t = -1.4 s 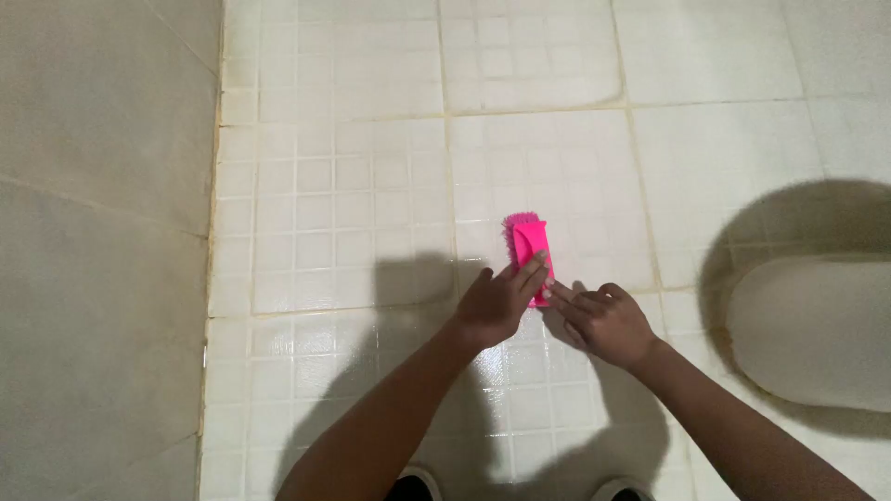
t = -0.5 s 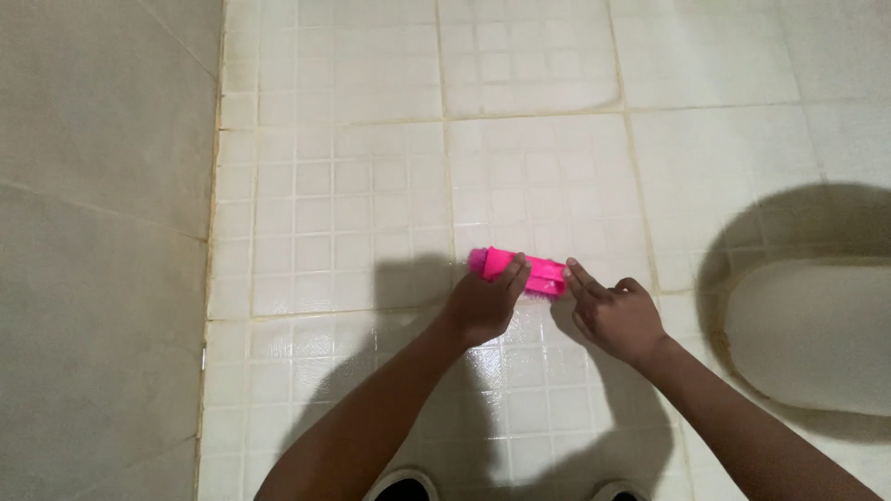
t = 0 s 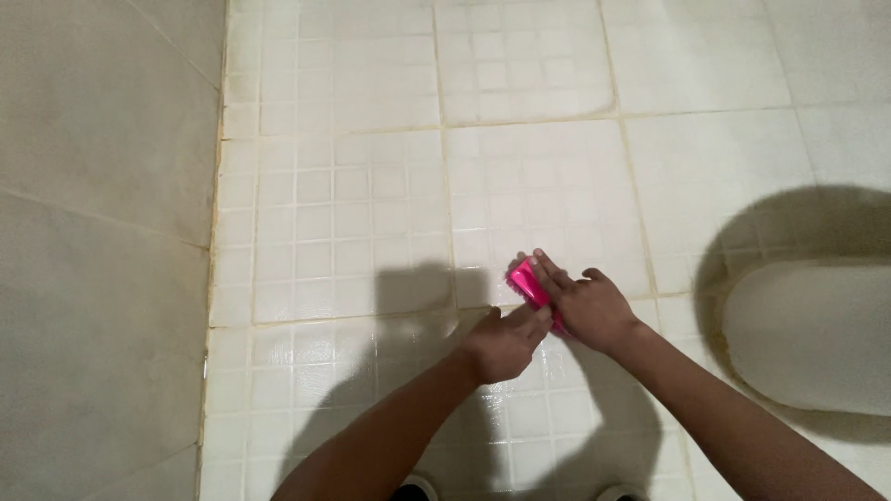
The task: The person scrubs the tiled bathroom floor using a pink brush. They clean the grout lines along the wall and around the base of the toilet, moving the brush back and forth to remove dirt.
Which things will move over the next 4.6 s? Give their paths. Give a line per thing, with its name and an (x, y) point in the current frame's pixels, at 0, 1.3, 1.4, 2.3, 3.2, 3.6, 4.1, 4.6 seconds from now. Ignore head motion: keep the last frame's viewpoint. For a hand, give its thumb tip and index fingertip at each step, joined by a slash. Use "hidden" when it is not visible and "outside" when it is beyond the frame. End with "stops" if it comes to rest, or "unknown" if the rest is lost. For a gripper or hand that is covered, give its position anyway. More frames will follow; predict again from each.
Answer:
pink scrub brush: (540, 296) (544, 275) (544, 266) (525, 284) (483, 259) (486, 261) (504, 211) (505, 207)
left hand: (521, 348)/(540, 320) (501, 315)/(526, 273) (503, 323)/(527, 278) (488, 321)/(504, 272) (453, 261)/(470, 233) (469, 253)/(473, 238) (507, 220)/(497, 199) (496, 205)/(494, 195)
right hand: (553, 317)/(537, 257) (547, 334)/(553, 268) (551, 325)/(558, 265) (539, 340)/(537, 282) (526, 277)/(498, 245) (489, 270)/(491, 234) (522, 228)/(513, 191) (507, 223)/(517, 191)

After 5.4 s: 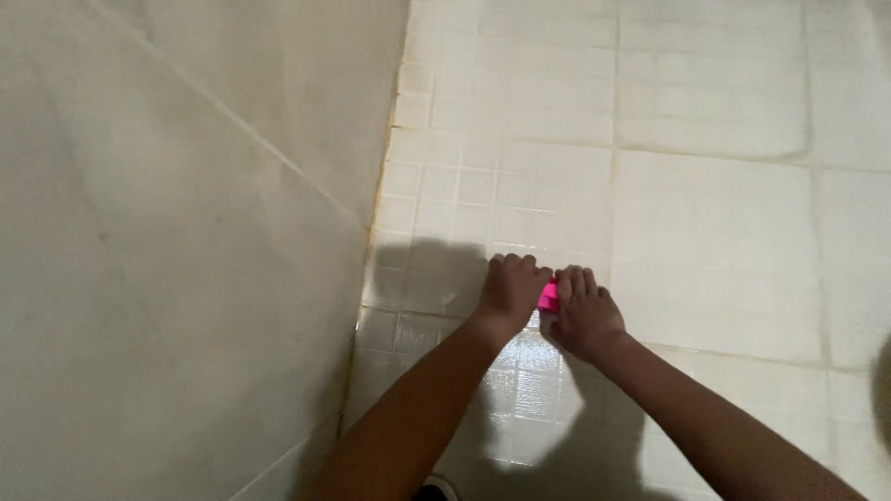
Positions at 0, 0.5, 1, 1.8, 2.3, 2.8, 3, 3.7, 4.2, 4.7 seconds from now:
pink scrub brush: (547, 295) (553, 328) (554, 381) (542, 341) (558, 365) (534, 336) (535, 336) (552, 349) (545, 334) (545, 368)
left hand: (537, 283)/(540, 275) (551, 317)/(529, 329) (549, 382)/(547, 372) (528, 337)/(535, 322) (544, 337)/(546, 320) (533, 351)/(536, 314) (533, 351)/(537, 315) (542, 366)/(547, 322) (536, 349)/(542, 304) (530, 371)/(540, 341)
right hand: (550, 318)/(567, 271) (537, 352)/(558, 298) (559, 392)/(553, 362) (550, 343)/(539, 311) (543, 399)/(548, 343) (543, 353)/(551, 296) (542, 356)/(543, 310) (553, 372)/(562, 325) (549, 349)/(560, 309) (534, 393)/(558, 343)

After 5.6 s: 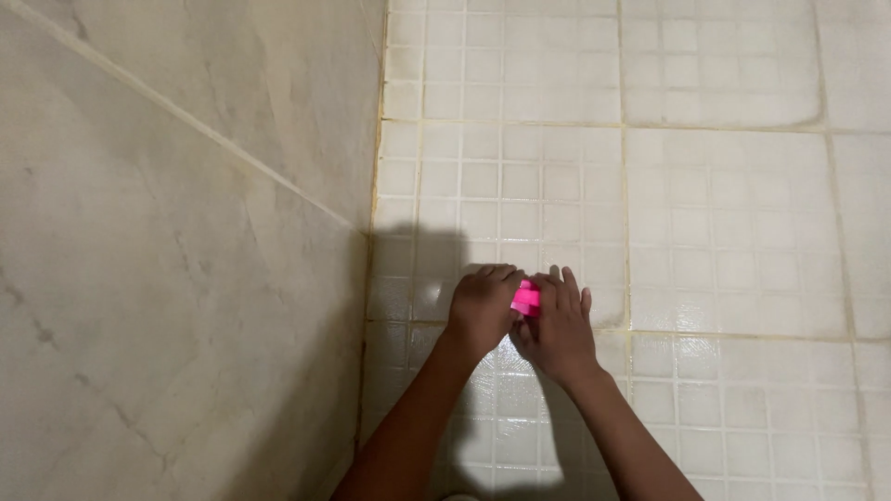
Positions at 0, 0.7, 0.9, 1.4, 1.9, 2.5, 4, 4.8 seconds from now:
pink scrub brush: (525, 298) (522, 313) (525, 322) (526, 310) (530, 322) (543, 325) (568, 240) (533, 257)
left hand: (513, 312)/(520, 273) (515, 331)/(516, 292) (515, 339)/(517, 301) (518, 327)/(521, 289) (520, 339)/(524, 305) (533, 342)/(535, 308) (554, 239)/(554, 228) (520, 249)/(525, 243)
right hand: (516, 321)/(536, 277) (518, 335)/(533, 290) (519, 350)/(533, 301) (520, 333)/(536, 287) (523, 348)/(539, 303) (536, 346)/(553, 300) (598, 268)/(595, 221) (555, 288)/(557, 230)

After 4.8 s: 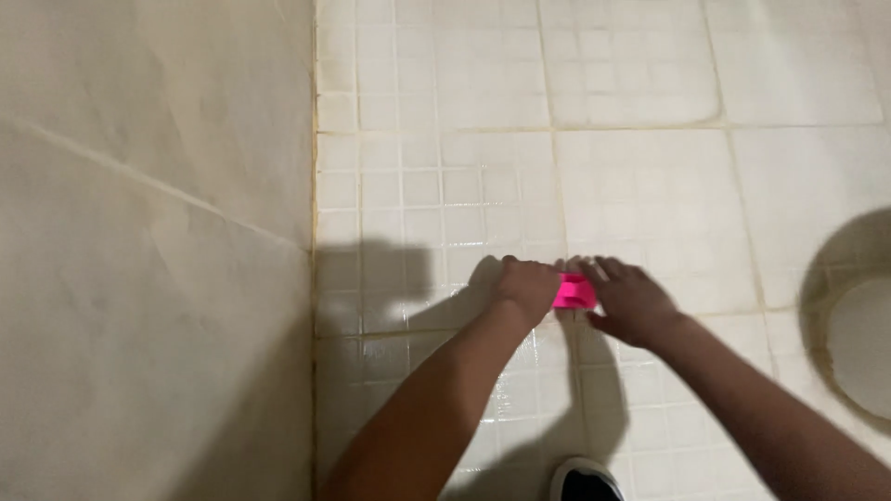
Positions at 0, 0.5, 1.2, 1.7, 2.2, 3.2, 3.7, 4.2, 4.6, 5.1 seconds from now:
pink scrub brush: (560, 289) (621, 327) (623, 376) (601, 362) (604, 361) (613, 360) (599, 331) (606, 325) (609, 366) (608, 373)
left hand: (545, 282)/(548, 275) (601, 335)/(604, 315) (612, 394)/(612, 356) (590, 382)/(583, 351) (587, 378)/(585, 351) (595, 376)/(596, 352) (580, 343)/(583, 322) (585, 333)/(589, 315) (590, 378)/(593, 353) (591, 387)/(590, 359)
right hand: (588, 319)/(582, 261) (621, 351)/(626, 305) (621, 401)/(627, 349) (605, 385)/(604, 335) (606, 383)/(607, 336) (615, 385)/(620, 339) (598, 351)/(603, 307) (607, 347)/(612, 303) (609, 389)/(612, 339) (609, 395)/(614, 348)

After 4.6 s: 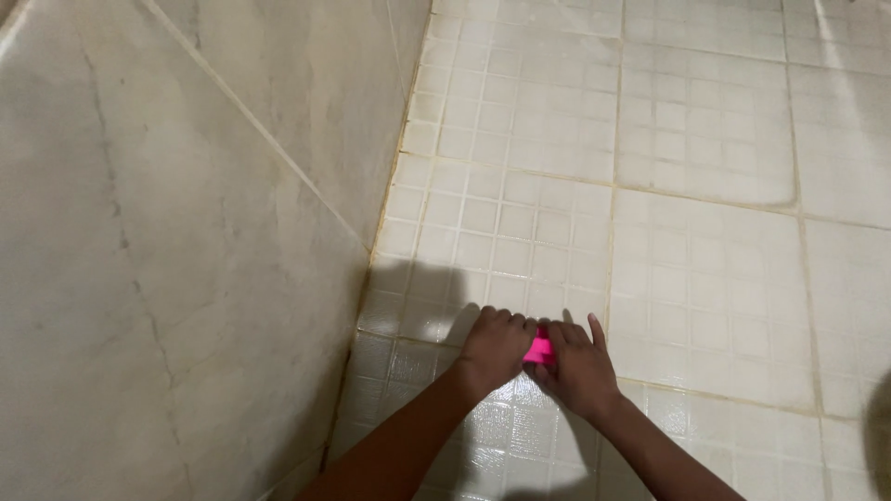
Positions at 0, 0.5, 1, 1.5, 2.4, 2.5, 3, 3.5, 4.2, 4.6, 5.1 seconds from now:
pink scrub brush: (535, 347) (533, 352) (528, 336) (530, 246) (503, 265) (499, 292) (505, 353) (540, 312) (314, 37) (224, 15) outside
left hand: (515, 356)/(521, 332) (515, 365)/(517, 338) (508, 347)/(513, 325) (516, 259)/(523, 230) (493, 264)/(498, 248) (487, 288)/(491, 276) (486, 360)/(486, 342) (514, 320)/(513, 303) (307, 54)/(300, 32) (214, 45)/(204, 24) (87, 34)/(67, 27)
right hand: (531, 369)/(542, 320) (531, 374)/(541, 329) (528, 360)/(536, 315) (529, 270)/(536, 227) (504, 281)/(515, 243) (494, 304)/(506, 266) (508, 387)/(515, 339) (549, 336)/(559, 281) (330, 64)/(322, 3) (246, 31)/outside outside

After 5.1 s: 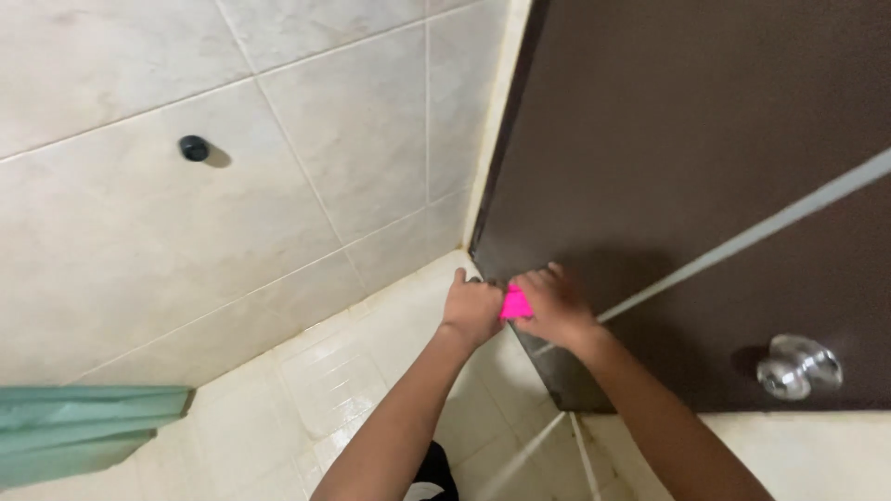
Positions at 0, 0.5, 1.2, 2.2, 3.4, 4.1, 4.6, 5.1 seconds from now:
pink scrub brush: (511, 302) (526, 309) (498, 293) (481, 314) (480, 322) (453, 361) (423, 382) (391, 403)
left hand: (495, 320)/(491, 306) (526, 329)/(513, 305) (493, 316)/(484, 301) (484, 336)/(467, 325) (482, 346)/(463, 328) (460, 382)/(441, 367) (432, 408)/(410, 390) (404, 429)/(377, 412)
right hand: (520, 318)/(519, 287) (548, 322)/(533, 285) (516, 301)/(497, 274) (499, 323)/(475, 299) (501, 329)/(477, 300) (475, 366)/(450, 344) (447, 385)/(415, 359) (418, 405)/(383, 377)

